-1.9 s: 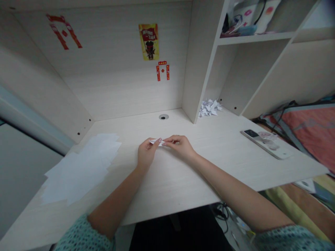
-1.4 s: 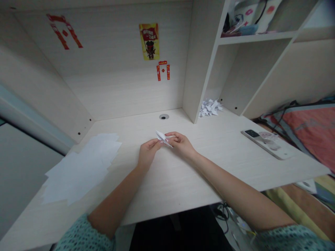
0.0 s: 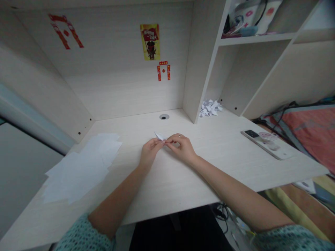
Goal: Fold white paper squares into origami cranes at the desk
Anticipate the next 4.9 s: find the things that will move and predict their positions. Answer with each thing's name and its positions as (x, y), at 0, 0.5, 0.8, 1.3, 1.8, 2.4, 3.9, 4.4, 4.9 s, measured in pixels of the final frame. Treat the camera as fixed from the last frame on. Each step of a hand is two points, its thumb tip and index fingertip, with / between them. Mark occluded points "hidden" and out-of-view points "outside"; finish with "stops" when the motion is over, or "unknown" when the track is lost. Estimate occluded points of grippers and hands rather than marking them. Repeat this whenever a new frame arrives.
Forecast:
left hand: (164, 143)/(165, 142) (163, 141)/(163, 144) (164, 142)/(162, 144) (162, 141)/(161, 146) (159, 139)/(159, 143) (159, 139)/(159, 144) (156, 137)/(159, 140) (157, 139)/(160, 141) (158, 139)/(161, 143)
right hand: (166, 144)/(164, 144) (164, 145)/(164, 139) (164, 144)/(163, 145) (164, 145)/(163, 146) (163, 146)/(162, 152) (162, 148)/(163, 151) (164, 146)/(163, 149) (163, 148)/(161, 146) (165, 148)/(163, 141)

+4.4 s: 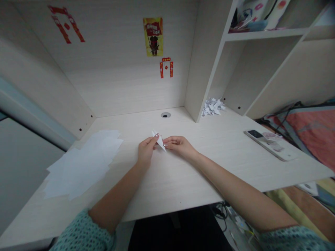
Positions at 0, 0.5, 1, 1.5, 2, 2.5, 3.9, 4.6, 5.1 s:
white paper origami crane: (160, 142) (161, 142) (164, 142) (166, 143) (166, 140) (166, 142) (164, 140) stops
left hand: (158, 137)/(161, 139) (160, 137)/(162, 142) (163, 138)/(165, 143) (164, 140)/(167, 144) (164, 140)/(168, 142) (166, 141)/(168, 143) (163, 139)/(164, 142) (160, 137)/(163, 142) (162, 139)/(164, 138)
right hand: (165, 146)/(163, 144) (166, 146)/(165, 139) (165, 145)/(165, 143) (166, 143)/(166, 144) (167, 142)/(168, 139) (166, 142)/(166, 141) (166, 143)/(168, 146) (169, 143)/(161, 138) (168, 143)/(164, 140)

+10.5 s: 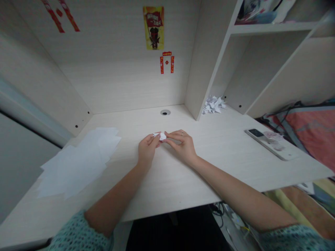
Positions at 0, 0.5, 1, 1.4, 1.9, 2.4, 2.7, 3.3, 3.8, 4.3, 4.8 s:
right hand: (165, 141)/(164, 134) (165, 141)/(163, 134) (166, 141)/(163, 135) (166, 138)/(165, 136) (169, 134)/(167, 134) (169, 134)/(167, 137) (165, 138)/(165, 138) (168, 136)/(167, 137) (167, 138)/(165, 140) stops

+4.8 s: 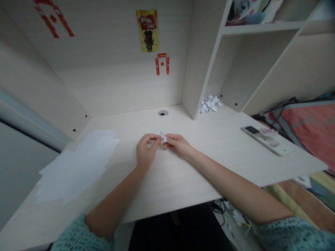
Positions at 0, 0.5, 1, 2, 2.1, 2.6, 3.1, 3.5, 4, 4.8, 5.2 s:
left hand: (161, 139)/(160, 139) (161, 139)/(160, 139) (160, 138)/(158, 138) (159, 138)/(157, 137) (159, 138)/(157, 138) (156, 135)/(156, 135) (159, 138)/(159, 137) (163, 140)/(163, 138) (162, 139)/(162, 141) (169, 145)/(167, 149) (165, 142)/(165, 145)
right hand: (164, 140)/(162, 142) (164, 139)/(162, 141) (164, 138)/(161, 142) (163, 144)/(162, 145) (162, 144)/(162, 145) (162, 146)/(161, 147) (162, 144)/(162, 145) (163, 142)/(163, 144) (165, 136)/(163, 137) (167, 135)/(165, 136) (169, 133)/(167, 135)

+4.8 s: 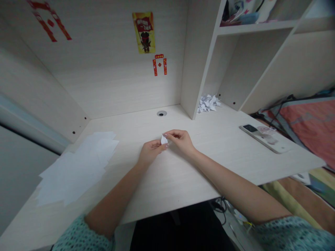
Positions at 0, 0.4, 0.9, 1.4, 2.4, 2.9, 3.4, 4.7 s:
left hand: (167, 145)/(165, 149) (164, 142)/(164, 145) (163, 142)/(162, 142) (163, 141)/(162, 141) (162, 141)/(161, 141) (163, 141)/(162, 145) stops

